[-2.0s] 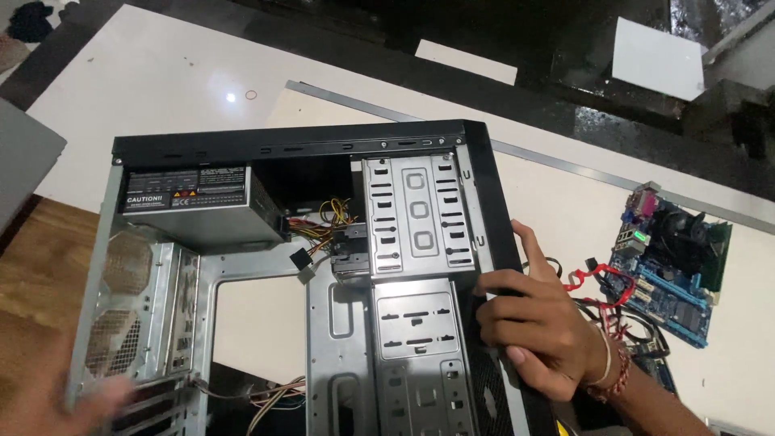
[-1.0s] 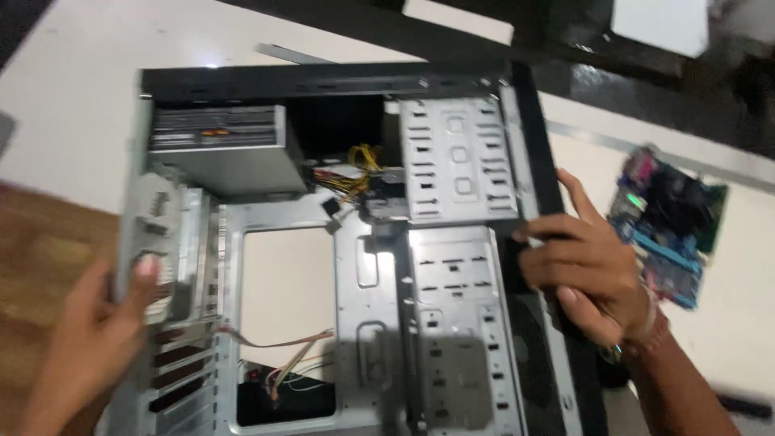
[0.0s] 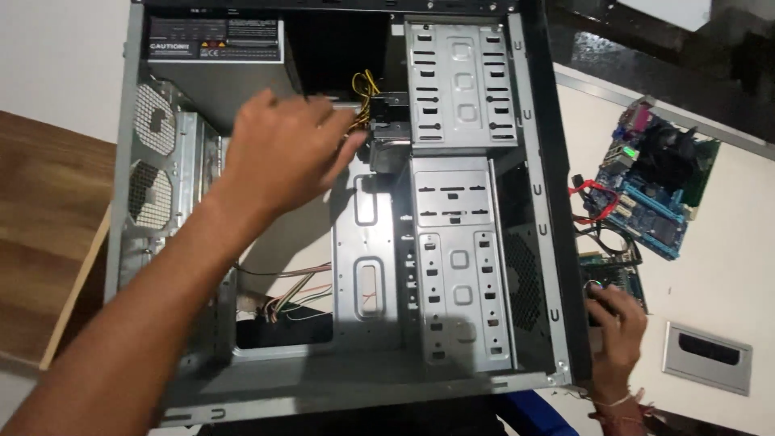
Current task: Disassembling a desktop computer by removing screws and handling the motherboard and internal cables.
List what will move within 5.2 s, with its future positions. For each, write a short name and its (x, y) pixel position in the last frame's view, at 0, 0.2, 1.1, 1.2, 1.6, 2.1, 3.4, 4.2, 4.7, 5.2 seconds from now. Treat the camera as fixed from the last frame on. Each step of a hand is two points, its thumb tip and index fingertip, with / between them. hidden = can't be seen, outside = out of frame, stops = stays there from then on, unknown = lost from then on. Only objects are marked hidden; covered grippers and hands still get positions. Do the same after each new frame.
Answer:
red and black SATA cables: (595, 210) (595, 210) (598, 219) (589, 212) (630, 191) (639, 227) (619, 229) stops
left hand: (358, 139)/(333, 127) (340, 141)/(326, 140) (325, 158)/(317, 149) (323, 159)/(316, 150) (312, 154)/(308, 145) (289, 176)/(281, 150) (350, 142)/(350, 122) (357, 154)/(364, 105) (312, 99)/(308, 92) (218, 39)/(203, 24)
right hand: (573, 314)/(588, 297) (575, 268)/(585, 249) (563, 225)/(568, 210) (577, 217)/(583, 205) (621, 192)/(632, 183) (572, 237)/(570, 218) (639, 154)/(674, 124) (637, 137)/(671, 123) (671, 143)/(737, 131) (655, 161)/(732, 148)

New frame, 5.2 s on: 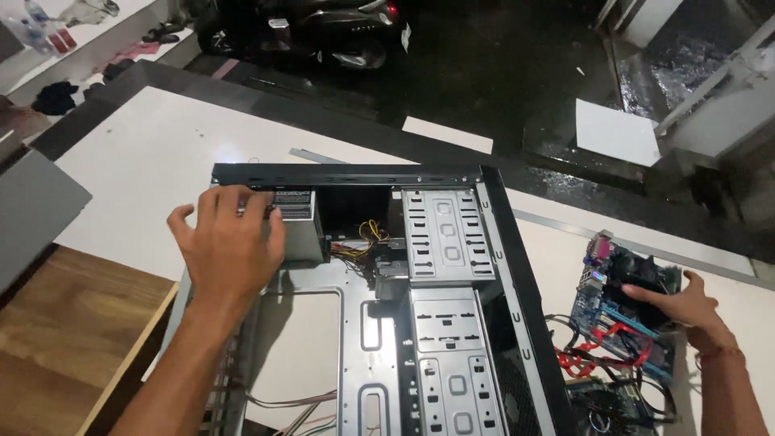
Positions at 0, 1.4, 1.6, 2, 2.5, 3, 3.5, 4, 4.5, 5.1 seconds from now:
blue motherboard with CPU fan: (627, 303) (628, 305) (628, 303) (642, 300) (679, 279) (731, 249) (750, 239) (552, 219) (324, 300) (303, 323)
left hand: (274, 209)/(265, 200) (250, 204)/(244, 189) (247, 205)/(245, 191) (247, 205)/(244, 189) (251, 199)/(244, 185) (245, 201)/(241, 186) (247, 201)/(242, 186) (211, 178)/(217, 183) (115, 195)/(155, 174) (301, 240)/(294, 219)
right hand: (628, 286)/(693, 274) (649, 271)/(646, 280) (650, 274)/(653, 277) (681, 274)/(674, 273) unknown

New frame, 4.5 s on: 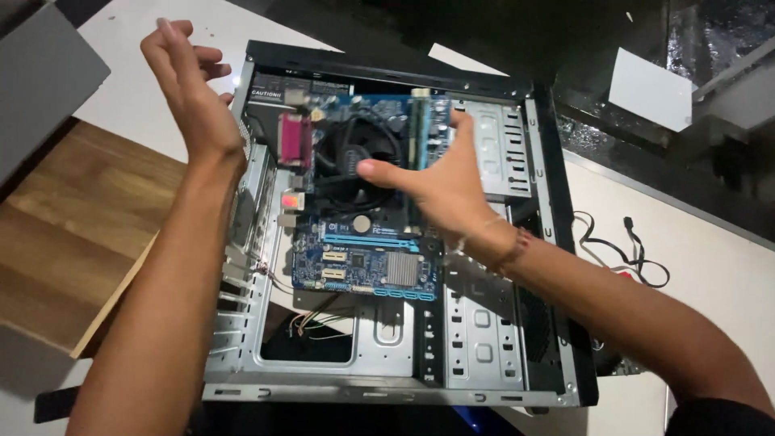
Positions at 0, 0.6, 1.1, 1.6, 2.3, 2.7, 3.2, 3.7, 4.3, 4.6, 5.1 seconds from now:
blue motherboard with CPU fan: (363, 194) (335, 219) (335, 227) (342, 226) (358, 186) (354, 184) (346, 207) (342, 212) (329, 233) stops
thin multicolored front panel wires: (310, 321) (310, 321) (310, 321) (310, 321) (327, 324) (337, 328) (317, 329) stops
left hand: (160, 37)/(194, 31) (347, 128)/(338, 107) (351, 134)/(343, 133) (250, 231)/(242, 250) (326, 352)/(323, 313) (316, 377)/(317, 384) (341, 303)/(347, 198) (330, 247)/(321, 116) (332, 250)/(351, 168) (321, 245)/(347, 171) (332, 243)/(355, 176)
right hand: (362, 169)/(443, 110) (317, 188)/(387, 143) (319, 193)/(394, 152) (329, 195)/(364, 168) (363, 123)/(430, 99) (356, 123)/(424, 99) (349, 145)/(415, 126) (349, 145)/(408, 131) (329, 171)/(390, 166) (335, 178)/(380, 171) (344, 205)/(388, 176)

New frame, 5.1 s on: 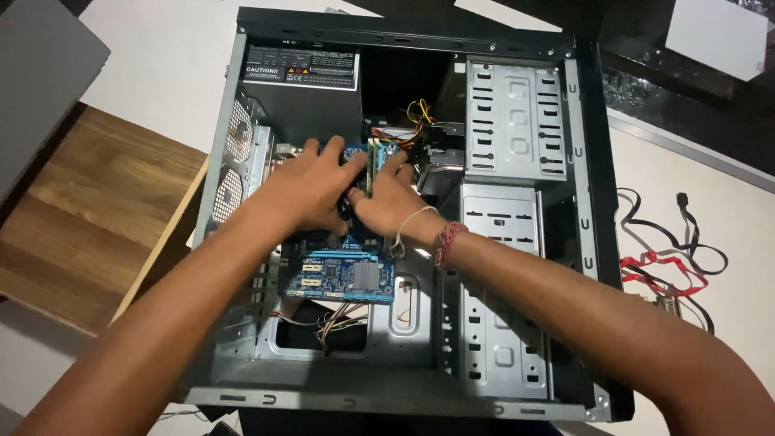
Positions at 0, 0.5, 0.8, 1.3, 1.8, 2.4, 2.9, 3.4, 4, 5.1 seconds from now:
blue motherboard with CPU fan: (341, 222) (337, 226) (337, 230) (336, 229) (334, 227) (335, 229) (331, 226) (332, 227) (329, 228) (321, 228)
left hand: (340, 232)/(363, 157) (344, 232)/(365, 168) (341, 233)/(362, 175) (332, 235)/(355, 148) (248, 69)/(267, 68) (261, 78)/(252, 58) (253, 74)/(244, 62) (249, 63)/(239, 48) (250, 63)/(240, 42) (308, 111)/(305, 101)
right hand: (350, 192)/(399, 156) (369, 228)/(377, 168) (382, 253)/(368, 163) (368, 252)/(364, 157) (339, 250)/(300, 162) (340, 241)/(310, 177) (281, 215)/(296, 155) (277, 212)/(284, 180) (276, 205)/(277, 157) (392, 197)/(377, 173)

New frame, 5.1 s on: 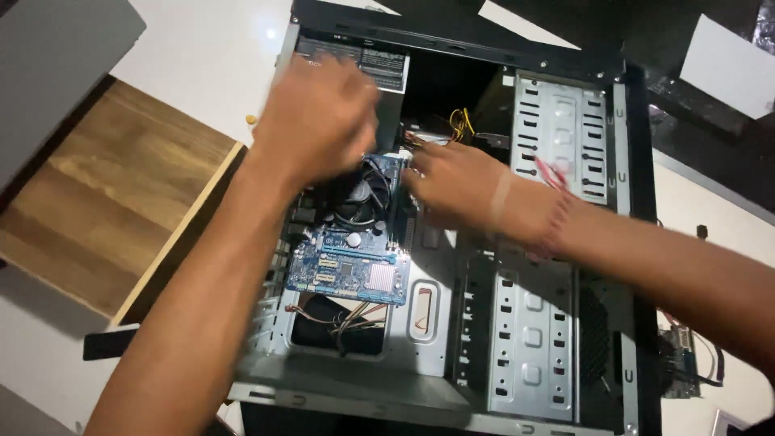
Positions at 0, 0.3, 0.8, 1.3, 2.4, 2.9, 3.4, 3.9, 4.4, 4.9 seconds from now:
left hand: (361, 111)/(359, 101) (412, 258)/(431, 193) (400, 263)/(411, 202) (397, 262)/(410, 204) (413, 260)/(431, 229) (406, 264)/(427, 227) (397, 254)/(407, 228) (408, 277)/(432, 229) (395, 277)/(431, 243) (397, 273)/(428, 243)
right hand: (428, 204)/(415, 179) (562, 206)/(569, 160) (572, 320)/(567, 310) (587, 309)/(575, 314) (601, 302)/(597, 328) (610, 298)/(599, 331) (613, 297)/(601, 331) (619, 295)/(603, 328) (622, 298)/(608, 333) (620, 297)/(602, 328)

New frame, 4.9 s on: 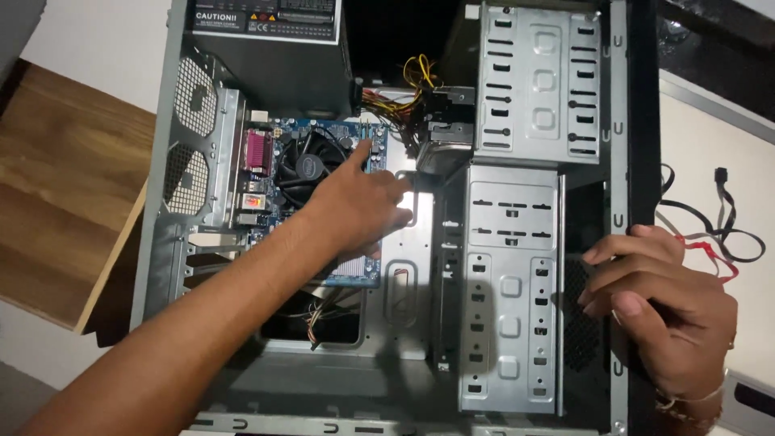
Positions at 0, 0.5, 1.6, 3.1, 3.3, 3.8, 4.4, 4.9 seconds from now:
left hand: (371, 260)/(404, 223) (371, 258)/(382, 254) (385, 278)/(382, 252) (413, 273)/(414, 218) (407, 208)/(409, 159) (390, 208)/(405, 178) (387, 196)/(400, 179) (387, 207)/(393, 187)
right hand: (618, 288)/(598, 320) (620, 288)/(604, 324) (623, 292)/(610, 331) (631, 289)/(620, 321) (627, 288)/(617, 318) (632, 285)/(615, 310) (631, 276)/(612, 310) (627, 278)/(615, 313)

